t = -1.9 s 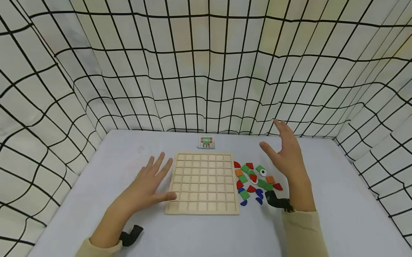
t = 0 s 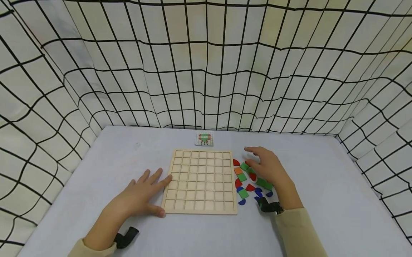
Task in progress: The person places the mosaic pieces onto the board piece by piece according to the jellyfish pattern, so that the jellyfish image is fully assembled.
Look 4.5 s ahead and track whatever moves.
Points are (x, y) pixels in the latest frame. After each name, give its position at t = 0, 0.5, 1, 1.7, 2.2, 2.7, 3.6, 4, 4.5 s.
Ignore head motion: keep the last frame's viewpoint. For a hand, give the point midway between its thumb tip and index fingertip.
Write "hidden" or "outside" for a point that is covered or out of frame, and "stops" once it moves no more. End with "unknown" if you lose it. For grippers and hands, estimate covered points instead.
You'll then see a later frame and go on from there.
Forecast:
red quarter-circle mosaic piece: (249, 164) (249, 164) (249, 163) (249, 162) (247, 157) (244, 158) (238, 152) (233, 155) (232, 150)
right hand: (237, 155) (239, 161) (239, 164) (239, 163) (239, 159) (236, 158) (229, 151) (227, 151) (225, 149)

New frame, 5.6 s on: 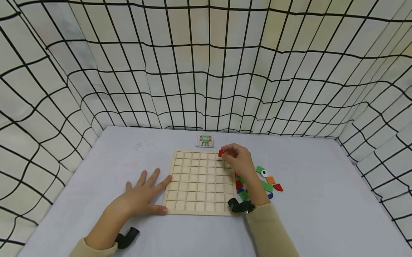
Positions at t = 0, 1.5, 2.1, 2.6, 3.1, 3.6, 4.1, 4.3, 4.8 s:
red quarter-circle mosaic piece: (221, 153) (218, 163) stops
right hand: (214, 152) (211, 162) (211, 163) (211, 163) (227, 152) (251, 158) (250, 167) (250, 168) (247, 169)

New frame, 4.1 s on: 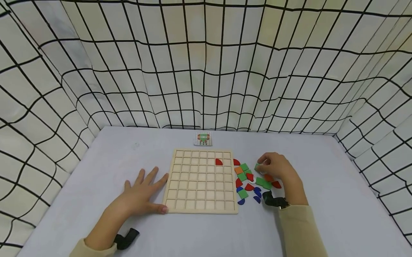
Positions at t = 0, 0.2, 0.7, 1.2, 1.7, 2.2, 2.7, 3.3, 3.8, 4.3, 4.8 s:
green square mosaic piece: (257, 167) (257, 168) (255, 167) (252, 162) (247, 154) (237, 157) (230, 160) (222, 156) (216, 141) (213, 149) (211, 156)
right hand: (249, 165) (248, 167) (245, 168) (243, 161) (239, 152) (229, 153) (223, 156) (216, 150) (210, 138) (207, 146) (204, 153)

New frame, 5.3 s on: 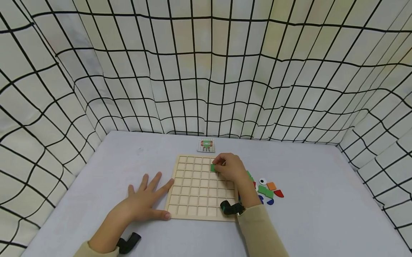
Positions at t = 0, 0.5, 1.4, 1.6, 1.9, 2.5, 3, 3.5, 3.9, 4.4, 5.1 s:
right hand: (206, 165) (205, 166) (209, 155) (219, 152) (234, 152) (240, 156) (238, 164) (236, 172) (236, 174) (237, 173) (234, 168)

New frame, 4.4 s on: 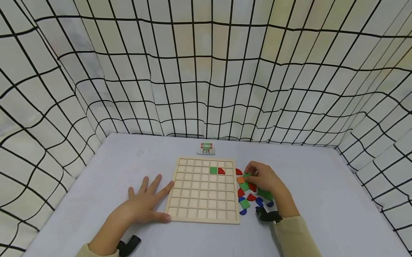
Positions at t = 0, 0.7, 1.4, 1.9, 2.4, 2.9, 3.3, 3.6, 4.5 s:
green square mosaic piece: (247, 176) (242, 173) (237, 169) (230, 171) (219, 168) (207, 169) stops
right hand: (237, 175) (234, 171) (229, 165) (223, 167) (211, 164) (200, 163) (198, 165) (198, 166) (221, 161)

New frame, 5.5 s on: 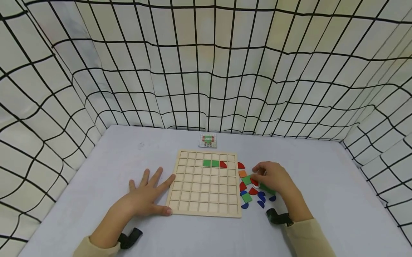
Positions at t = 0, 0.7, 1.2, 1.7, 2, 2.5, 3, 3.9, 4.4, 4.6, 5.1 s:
green square mosaic piece: (252, 177) (251, 179) (252, 172) (249, 168) (245, 168) (233, 166) (216, 161) (201, 161) stops
right hand: (244, 174) (242, 178) (243, 168) (241, 163) (237, 163) (224, 162) (208, 157) (193, 159) (190, 160) stops

